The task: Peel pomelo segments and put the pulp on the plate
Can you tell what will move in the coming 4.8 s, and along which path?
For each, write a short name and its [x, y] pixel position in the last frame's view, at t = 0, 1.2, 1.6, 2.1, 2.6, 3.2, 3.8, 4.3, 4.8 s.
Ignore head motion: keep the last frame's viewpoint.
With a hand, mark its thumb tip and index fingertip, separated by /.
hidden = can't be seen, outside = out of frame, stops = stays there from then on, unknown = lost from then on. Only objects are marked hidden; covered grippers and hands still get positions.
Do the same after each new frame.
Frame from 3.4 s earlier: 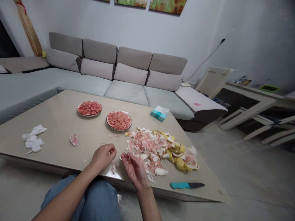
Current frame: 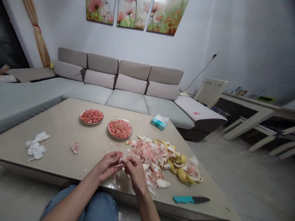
pink pomelo segment: [121, 160] [119, 159] [120, 160] [122, 163] [125, 163] [119, 162] [126, 164] [124, 166] [123, 166]
left hand: [121, 155]/[121, 155] [122, 156]/[121, 154] [124, 163]/[123, 159] [125, 166]/[125, 163] [126, 164]/[124, 161] [124, 159]/[122, 157] [125, 164]/[127, 164] [122, 164]/[124, 166] [124, 165]/[123, 166]
right hand: [124, 158]/[124, 164] [136, 164]/[137, 166] [132, 164]/[131, 163] [126, 164]/[126, 165] [129, 162]/[127, 161] [129, 163]/[128, 162] [130, 164]/[128, 162] [127, 165]/[126, 164] [127, 165]/[127, 163]

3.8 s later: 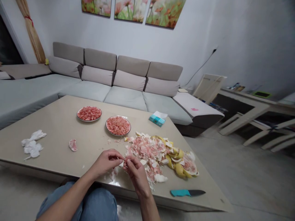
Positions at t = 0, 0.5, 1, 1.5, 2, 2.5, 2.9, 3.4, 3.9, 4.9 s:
pink pomelo segment: [124, 161] [121, 162] [121, 162] [121, 159] [121, 163] [116, 156] [112, 152] [111, 150] [120, 154] [121, 158]
left hand: [123, 160]/[124, 160] [120, 161]/[122, 162] [121, 162]/[121, 163] [122, 158]/[123, 160] [121, 161]/[122, 163] [118, 157]/[118, 161] [115, 148]/[115, 153] [111, 144]/[113, 147] [122, 157]/[120, 151] [122, 158]/[120, 155]
right hand: [128, 160]/[126, 158] [125, 161]/[124, 160] [125, 161]/[124, 160] [126, 162]/[125, 160] [124, 162]/[124, 161] [128, 161]/[126, 159] [122, 127]/[122, 127] [116, 155]/[115, 149] [120, 157]/[120, 154] [124, 157]/[122, 157]

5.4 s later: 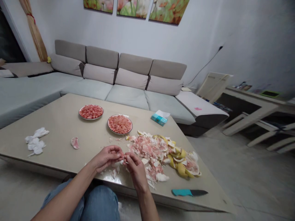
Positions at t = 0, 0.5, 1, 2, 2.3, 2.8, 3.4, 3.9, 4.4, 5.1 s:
pink pomelo segment: [123, 157] [118, 161] [123, 159] [122, 159] [122, 159] [120, 160] [114, 154] [117, 155] [109, 146] [122, 155]
left hand: [122, 156]/[122, 153] [124, 155]/[125, 156] [123, 156]/[125, 158] [123, 158]/[123, 159] [125, 157]/[123, 159] [123, 159]/[122, 160] [120, 153]/[118, 156] [122, 157]/[122, 157] [111, 141]/[113, 142] [123, 159]/[124, 154]
right hand: [127, 156]/[126, 154] [129, 156]/[128, 153] [125, 157]/[124, 155] [125, 157]/[124, 155] [125, 157]/[125, 156] [124, 161]/[122, 159] [130, 163]/[127, 162] [127, 163]/[126, 161] [122, 133]/[122, 133] [125, 160]/[125, 155]

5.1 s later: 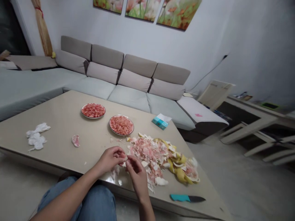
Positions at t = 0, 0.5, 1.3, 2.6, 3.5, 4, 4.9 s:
pink pomelo segment: [124, 157] [128, 163] [126, 164] [128, 164] [119, 151] [116, 146] [122, 152]
left hand: [125, 161]/[126, 155] [128, 165]/[130, 161] [127, 166]/[128, 164] [129, 163]/[128, 160] [121, 150]/[120, 148] [118, 146]/[118, 144] [123, 150]/[122, 148]
right hand: [127, 162]/[127, 157] [131, 165]/[129, 163] [129, 167]/[128, 166] [132, 163]/[130, 161] [131, 146]/[130, 145] [127, 132]/[126, 132] [126, 154]/[124, 156]

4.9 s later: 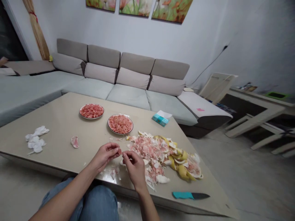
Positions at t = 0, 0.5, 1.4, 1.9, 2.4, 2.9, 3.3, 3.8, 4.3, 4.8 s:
pink pomelo segment: [119, 152] [115, 147] [116, 150] [112, 144] [113, 146] [117, 149] [120, 153] stops
left hand: [120, 150]/[119, 148] [115, 145]/[116, 142] [117, 147]/[116, 145] [112, 142]/[112, 140] [113, 143]/[114, 140] [118, 148]/[120, 144] [120, 151]/[121, 150] [121, 153]/[122, 147] [120, 150]/[121, 148] [119, 148]/[120, 147]
right hand: [124, 153]/[121, 155] [125, 139]/[124, 139] [118, 149]/[117, 148] [123, 129]/[122, 126] [120, 145]/[117, 144] [120, 151]/[116, 150] [120, 154]/[119, 157] [121, 154]/[121, 155] [127, 153]/[125, 158] [120, 153]/[120, 153]

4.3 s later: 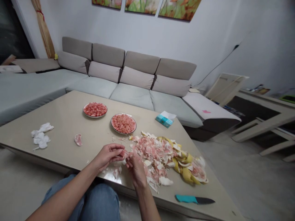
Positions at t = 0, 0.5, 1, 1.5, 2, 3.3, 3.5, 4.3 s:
left hand: [123, 150]/[124, 148] [123, 148]/[124, 147] [124, 152]/[124, 151] [127, 156]/[126, 152] [126, 153]/[127, 155] stops
right hand: [130, 152]/[128, 157] [124, 153]/[124, 152] [126, 154]/[124, 155] [126, 156]/[126, 157] [132, 154]/[132, 157] [127, 153]/[125, 154] stops

